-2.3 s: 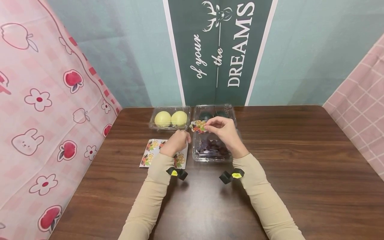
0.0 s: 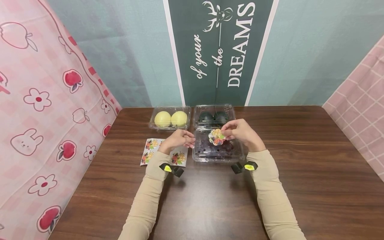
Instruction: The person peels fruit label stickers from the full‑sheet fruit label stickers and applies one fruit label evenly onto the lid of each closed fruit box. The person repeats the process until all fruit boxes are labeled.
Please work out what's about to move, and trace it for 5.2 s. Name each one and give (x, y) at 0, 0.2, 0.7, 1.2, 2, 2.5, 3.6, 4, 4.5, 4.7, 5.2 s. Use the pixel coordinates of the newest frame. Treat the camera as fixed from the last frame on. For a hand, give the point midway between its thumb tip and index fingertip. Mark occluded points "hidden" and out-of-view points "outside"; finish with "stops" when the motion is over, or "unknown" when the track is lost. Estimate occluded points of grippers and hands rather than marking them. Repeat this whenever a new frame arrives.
right hand: (226, 133) (226, 135) (226, 136) (225, 136) (224, 138) (224, 139) (222, 135) (222, 136) (226, 137) (225, 139) (220, 146)

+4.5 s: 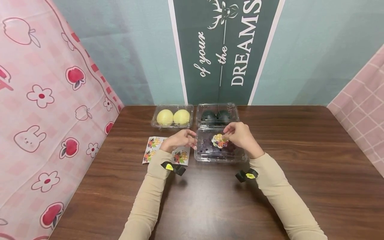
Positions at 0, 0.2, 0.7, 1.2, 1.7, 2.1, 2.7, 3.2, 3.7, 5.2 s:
right hand: (229, 136) (228, 139) (224, 146) (215, 141) (218, 139) (220, 133) (223, 136) (225, 135) (225, 142) (228, 134)

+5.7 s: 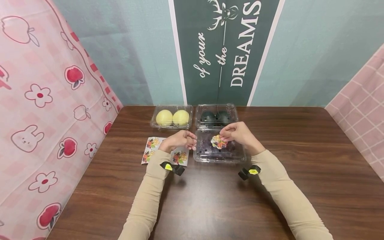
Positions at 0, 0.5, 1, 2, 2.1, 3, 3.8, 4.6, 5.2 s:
round colorful fruit label sticker: (218, 141) (219, 141) (219, 141) (219, 141) (219, 141) (220, 142) (230, 142) (245, 142) (253, 142)
clear plastic box of purple grapes: (219, 146) (219, 146) (219, 146) (219, 146) (219, 146) (220, 147) (231, 147) (245, 147) (253, 147)
left hand: (199, 142) (199, 142) (200, 142) (200, 142) (199, 142) (199, 143) (210, 145) (223, 146) (231, 147)
right hand: (225, 133) (227, 133) (230, 136) (246, 132) (248, 133) (249, 146) (260, 144) (274, 144) (281, 144)

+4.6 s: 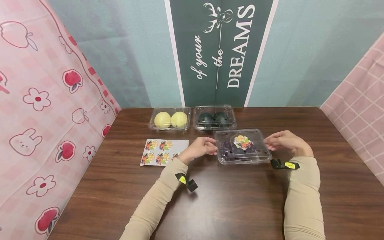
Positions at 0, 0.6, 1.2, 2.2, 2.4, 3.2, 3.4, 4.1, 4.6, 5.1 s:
round colorful fruit label sticker: (242, 142) (250, 142) (251, 142) (263, 139) (266, 138) (269, 136) (269, 136) (269, 132) (268, 129) (267, 125)
clear plastic box of purple grapes: (242, 147) (250, 146) (251, 147) (263, 144) (265, 143) (268, 140) (268, 140) (267, 136) (267, 133) (266, 130)
left hand: (221, 146) (228, 147) (230, 151) (244, 149) (247, 148) (252, 148) (254, 152) (254, 148) (253, 145) (253, 142)
right hand: (270, 144) (278, 144) (280, 147) (294, 143) (297, 142) (303, 143) (304, 147) (303, 142) (301, 140) (299, 136)

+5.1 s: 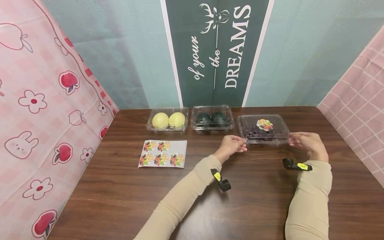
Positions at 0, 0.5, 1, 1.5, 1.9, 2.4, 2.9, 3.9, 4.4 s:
round colorful fruit label sticker: (265, 125) (264, 122) (263, 119) (262, 117) stops
clear plastic box of purple grapes: (264, 129) (263, 126) (262, 123) (261, 121) stops
left hand: (250, 142) (250, 138) (249, 134) (249, 132) (249, 130) (248, 132) (241, 136) (217, 133) (210, 132)
right hand: (297, 135) (294, 132) (294, 129) (292, 128) (292, 128) (296, 126) (298, 123) (262, 122) (247, 127)

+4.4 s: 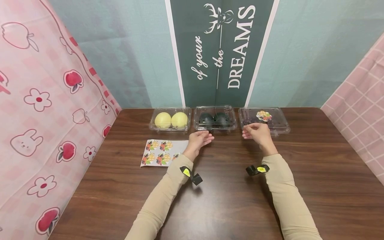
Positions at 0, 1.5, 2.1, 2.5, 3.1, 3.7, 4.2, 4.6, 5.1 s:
clear plastic box of dark green avocados: (215, 119) (215, 119) (215, 120) (217, 124) (217, 125) (216, 127) (217, 131) stops
left hand: (213, 132) (204, 129) (204, 132) (204, 137) (199, 135) (198, 137) (198, 142) (198, 140) (198, 135)
right hand: (250, 128) (235, 130) (237, 130) (238, 137) (241, 135) (243, 138) (245, 145) (246, 143) (246, 136)

